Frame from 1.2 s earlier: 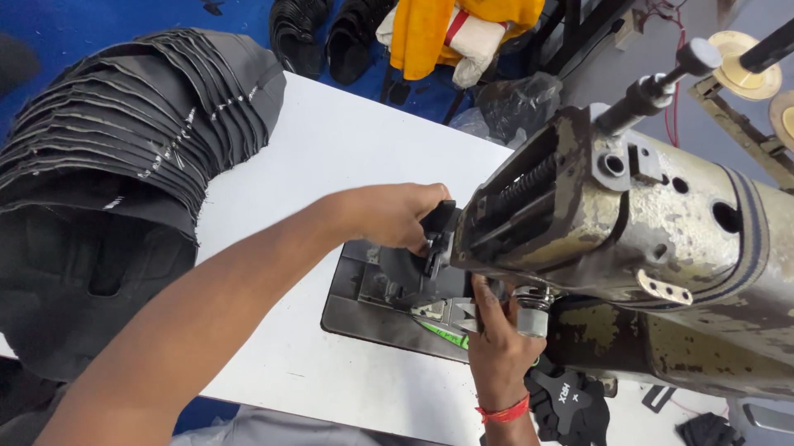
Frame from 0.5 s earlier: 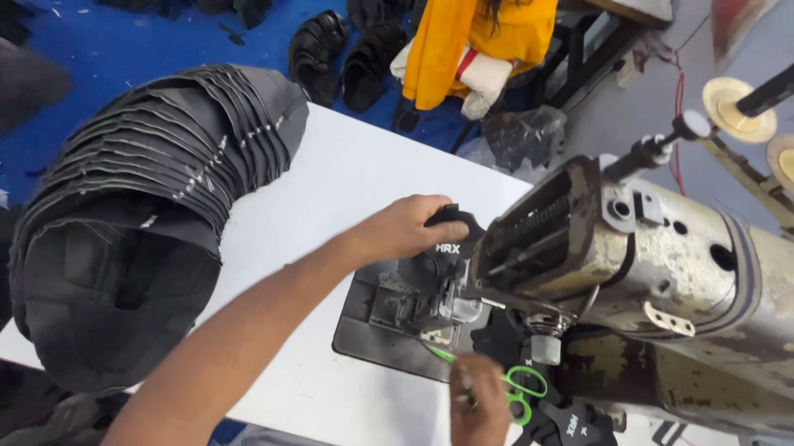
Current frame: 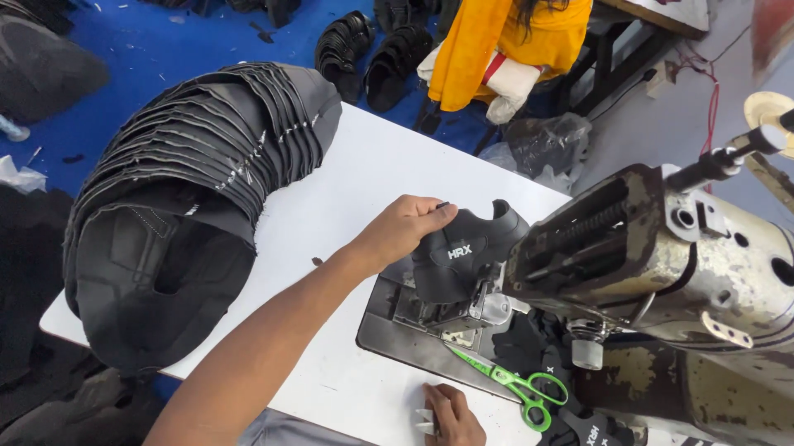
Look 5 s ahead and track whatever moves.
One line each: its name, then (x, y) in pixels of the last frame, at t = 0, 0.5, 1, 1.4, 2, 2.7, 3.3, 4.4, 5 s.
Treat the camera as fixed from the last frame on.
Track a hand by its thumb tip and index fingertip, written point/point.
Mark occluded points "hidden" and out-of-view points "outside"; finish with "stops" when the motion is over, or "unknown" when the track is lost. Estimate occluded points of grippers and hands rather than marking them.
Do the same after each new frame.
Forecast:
metal thread snips: (427, 422) (429, 420) (429, 417) (443, 410) (529, 331) (538, 407) (559, 419) outside outside
plain black shoe upper: (159, 279) (159, 279) (159, 279) (159, 279) (159, 279) (157, 282) (363, 428) outside (479, 430)
black HRX heel patch: (521, 344) (521, 344) (521, 344) (521, 344) (509, 343) (520, 366) (536, 400) outside outside
left hand: (456, 209)/(463, 228) (453, 213)/(458, 217) (452, 266)/(457, 221) (424, 239)/(420, 218) (344, 328)/(346, 310) (211, 216)/(231, 236) outside outside/(461, 434) outside
right hand: (432, 423)/(427, 384) (433, 420)/(429, 387) (433, 422)/(430, 387) (444, 415)/(442, 384) (534, 347)/(537, 334) (504, 392)/(526, 377) (519, 404)/(528, 397) outside/(536, 442) outside

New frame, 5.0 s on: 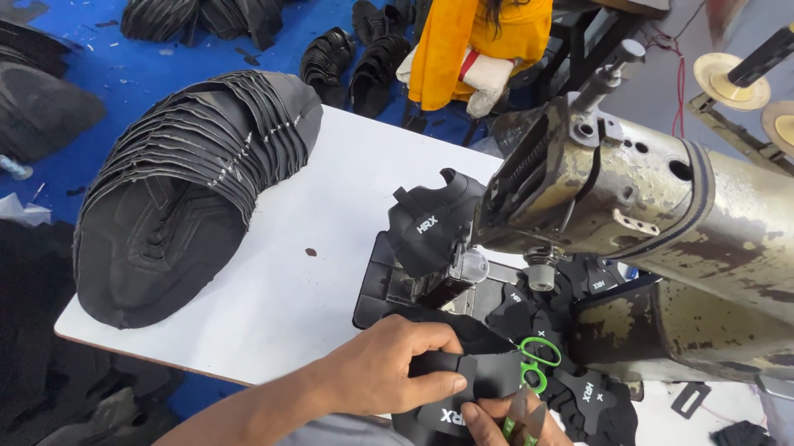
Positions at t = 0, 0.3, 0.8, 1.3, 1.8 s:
metal thread snips: (524, 419) (539, 424) (523, 357) (506, 310) (503, 267)
plain black shoe upper: (457, 365) (453, 366) (441, 364) (437, 319) (418, 280)
black HRX heel patch: (452, 413) (449, 411) (440, 384) (442, 340) (442, 294)
left hand: (458, 387)/(447, 375) (457, 380)/(450, 370) (444, 349)/(436, 333) (445, 303)/(435, 295) (441, 262)/(436, 261)
right hand: (476, 404)/(483, 410) (499, 399)/(506, 397) (483, 357)/(494, 343) (455, 327)/(501, 303) (454, 290)/(477, 253)

